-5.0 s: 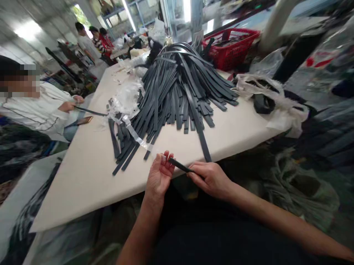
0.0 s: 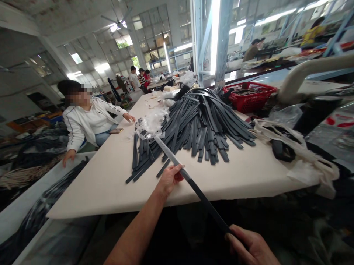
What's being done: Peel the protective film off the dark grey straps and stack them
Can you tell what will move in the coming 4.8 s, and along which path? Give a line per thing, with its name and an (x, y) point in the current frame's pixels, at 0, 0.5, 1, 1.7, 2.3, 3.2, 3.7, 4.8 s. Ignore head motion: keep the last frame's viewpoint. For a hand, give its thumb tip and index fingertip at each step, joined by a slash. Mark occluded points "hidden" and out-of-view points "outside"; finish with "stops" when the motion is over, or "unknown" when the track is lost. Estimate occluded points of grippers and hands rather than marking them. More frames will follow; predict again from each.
dark grey strap: (200, 195) (206, 206) (233, 219) (229, 200) (227, 202) (220, 200) (218, 201) (280, 207)
clear plastic film sleeve: (169, 153) (182, 174) (208, 176) (229, 200) (231, 207) (226, 206) (222, 206) (263, 187)
left hand: (183, 165)/(184, 168) (195, 186)/(197, 186) (206, 174)/(209, 173) (231, 191)/(228, 190) (226, 188)/(225, 189) (214, 185)/(214, 183) (212, 188)/(219, 190) (205, 159)/(221, 169)
right hand: (225, 235)/(232, 251) (229, 237)/(221, 236) (263, 264)/outside (236, 219)/(234, 234) (233, 217)/(230, 230) (227, 212)/(224, 219) (225, 214)/(224, 222) (301, 224)/(273, 221)

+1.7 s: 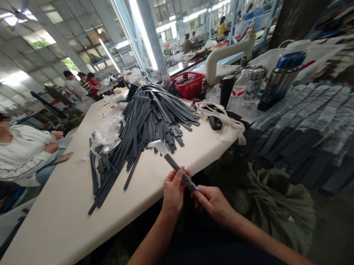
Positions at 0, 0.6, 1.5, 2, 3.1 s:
dark grey strap: (185, 179) (185, 181) (180, 182) (177, 184) (204, 170)
clear plastic film sleeve: (185, 179) (188, 183) (184, 185) (181, 187) (192, 160)
left hand: (183, 171)/(184, 170) (180, 171)/(182, 170) (169, 173)/(171, 170) (168, 176)/(174, 174) (152, 154)/(172, 156)
right hand: (192, 191)/(195, 203) (191, 190)/(193, 201) (187, 189)/(187, 196) (185, 192)/(187, 198) (214, 176)/(204, 182)

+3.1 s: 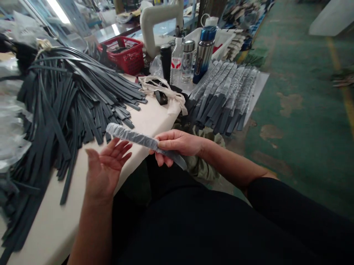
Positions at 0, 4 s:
left hand: (79, 146)/(116, 141) (102, 207)/(110, 201)
right hand: (157, 145)/(151, 154) (126, 93)/(126, 96)

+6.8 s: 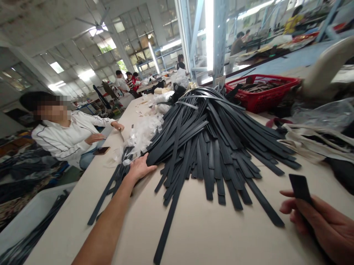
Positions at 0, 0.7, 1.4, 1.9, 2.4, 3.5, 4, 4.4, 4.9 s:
dark grey strap: (307, 210) (313, 217) hidden hidden hidden outside outside (186, 200) (163, 193)
clear plastic film sleeve: hidden hidden hidden (135, 152) (139, 166) outside (126, 240) (131, 234) (114, 232)
left hand: (154, 164)/(149, 154) (143, 152)/(144, 154) unknown

